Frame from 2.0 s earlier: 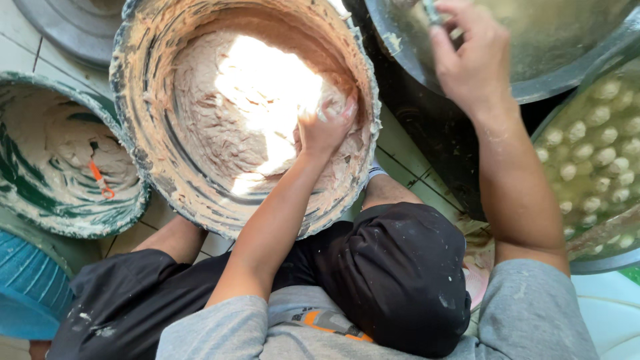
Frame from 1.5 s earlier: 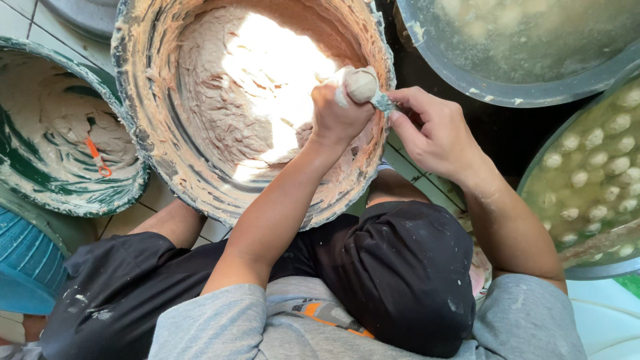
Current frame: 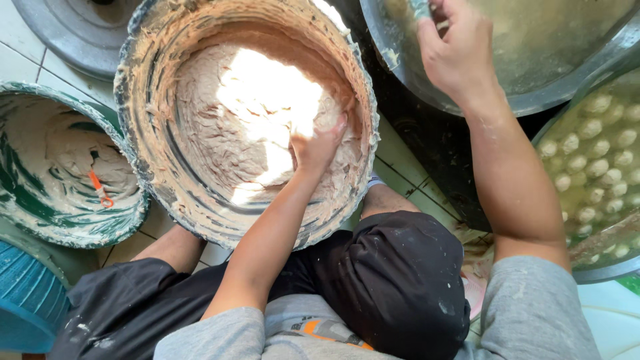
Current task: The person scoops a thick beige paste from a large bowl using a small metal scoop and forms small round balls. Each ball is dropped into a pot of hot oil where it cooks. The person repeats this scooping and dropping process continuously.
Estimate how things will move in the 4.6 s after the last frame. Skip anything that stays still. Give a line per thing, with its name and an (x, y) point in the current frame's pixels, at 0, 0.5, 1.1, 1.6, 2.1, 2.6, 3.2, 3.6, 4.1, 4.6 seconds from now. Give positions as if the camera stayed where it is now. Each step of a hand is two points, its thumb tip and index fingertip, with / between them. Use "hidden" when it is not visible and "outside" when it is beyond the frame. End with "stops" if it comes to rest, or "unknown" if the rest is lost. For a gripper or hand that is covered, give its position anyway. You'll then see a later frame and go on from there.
small metal scoop: (419, 8) (393, 57) (368, 104) (476, 17) (368, 111) (532, 20) (380, 126) (532, 43) (381, 133) (480, 58)
left hand: (347, 119)/(325, 109) (357, 109)/(349, 108) (355, 108)/(348, 111) (355, 103)/(345, 105) (362, 109)/(340, 103) (350, 122)/(345, 110) (367, 127)/(352, 127) (354, 152)/(353, 140) (375, 133)/(362, 124) (335, 130)/(328, 122)
right hand: (419, 15)/(413, 6) outside/(456, 15) (386, 111)/(375, 100) (449, 22)/(447, 27) (388, 117)/(379, 107) (509, 22)/(502, 20) (398, 133)/(386, 112) (522, 64)/(529, 27) (395, 152)/(387, 127) (474, 76)/(474, 51)

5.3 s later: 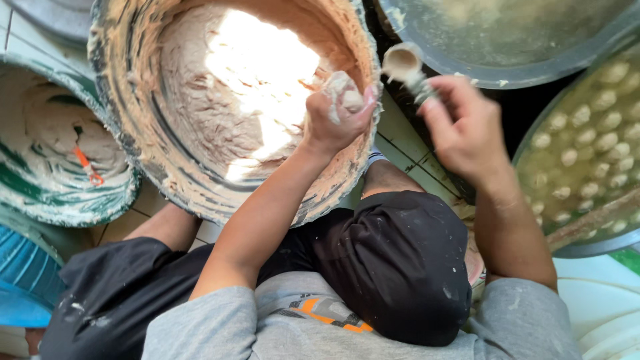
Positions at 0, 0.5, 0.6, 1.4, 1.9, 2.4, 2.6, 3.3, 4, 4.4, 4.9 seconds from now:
small metal scoop: (416, 82) (459, 74) (490, 57) (475, 64) (402, 99) (453, 73) (527, 51) (377, 120) (530, 43) (388, 107) (470, 64)
left hand: (372, 89)/(356, 95) (355, 93)/(337, 100) (355, 93)/(340, 97) (321, 61)/(315, 64) (369, 96)/(356, 95) (249, 67)/(240, 56) (229, 64)/(225, 58) (375, 115)/(364, 107) (343, 126)/(343, 116) (375, 102)/(361, 99) (352, 89)/(334, 92)
right hand: (435, 99)/(436, 83) (462, 98)/(465, 72) (490, 83)/(499, 57) (477, 89)/(476, 66) (419, 120)/(414, 95) (457, 99)/(456, 73) (517, 87)/(511, 78) (393, 137)/(388, 114) (528, 66)/(535, 47) (405, 127)/(402, 107) (472, 87)/(475, 71)

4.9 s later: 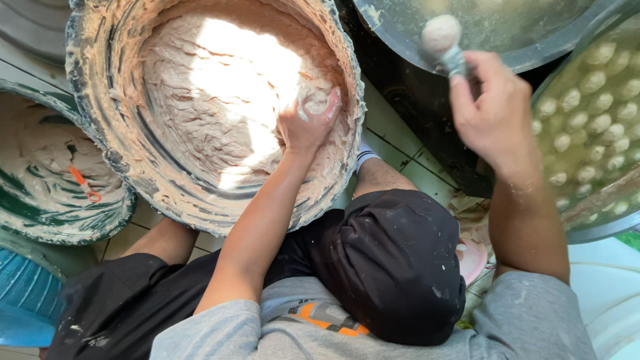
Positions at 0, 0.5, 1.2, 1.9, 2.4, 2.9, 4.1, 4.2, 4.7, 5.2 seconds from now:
small metal scoop: (451, 57) (365, 107) (461, 13) (422, 37) (495, 129) hidden hidden hidden (421, 190) (435, 188)
left hand: (336, 90)/(319, 95) (356, 102)/(342, 97) (340, 89)/(325, 89) (330, 132)/(310, 116) (296, 160)/(277, 140) (298, 136)/(285, 121) (290, 129)/(281, 122) (296, 130)/(284, 118) (299, 133)/(285, 121) (291, 136)/(280, 125)
right hand: (455, 81)/(456, 64) (384, 124)/(378, 103) (463, 36)/(468, 18) (427, 50)/(426, 36) (478, 151)/(489, 140) (393, 228)/(394, 230) (411, 185)/(402, 178) (408, 189)/(405, 180) (413, 189)/(415, 187) (426, 191)/(428, 189)

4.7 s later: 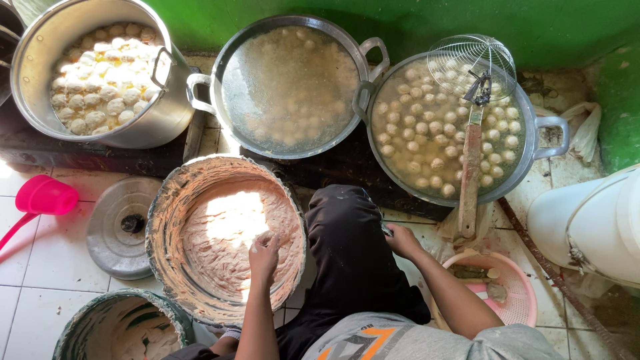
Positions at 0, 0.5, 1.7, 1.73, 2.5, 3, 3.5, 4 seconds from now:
small metal scoop: (386, 231) (382, 219) (260, 157) (269, 151) (273, 175) (279, 151) (277, 168) (276, 143)
left hand: (278, 235)/(270, 236) (273, 239)/(268, 240) (272, 245)/(273, 255) (274, 243)/(279, 254) (272, 186)/(268, 193) (285, 198)/(270, 201) (277, 183)/(273, 190) (285, 198)/(272, 202)
right hand: (378, 233)/(384, 233) (377, 224)/(380, 223) (271, 168)/(269, 154) (276, 159)/(275, 145) (283, 176)/(277, 170) (284, 153)/(280, 151) (285, 164)/(281, 160) (283, 148)/(278, 143)

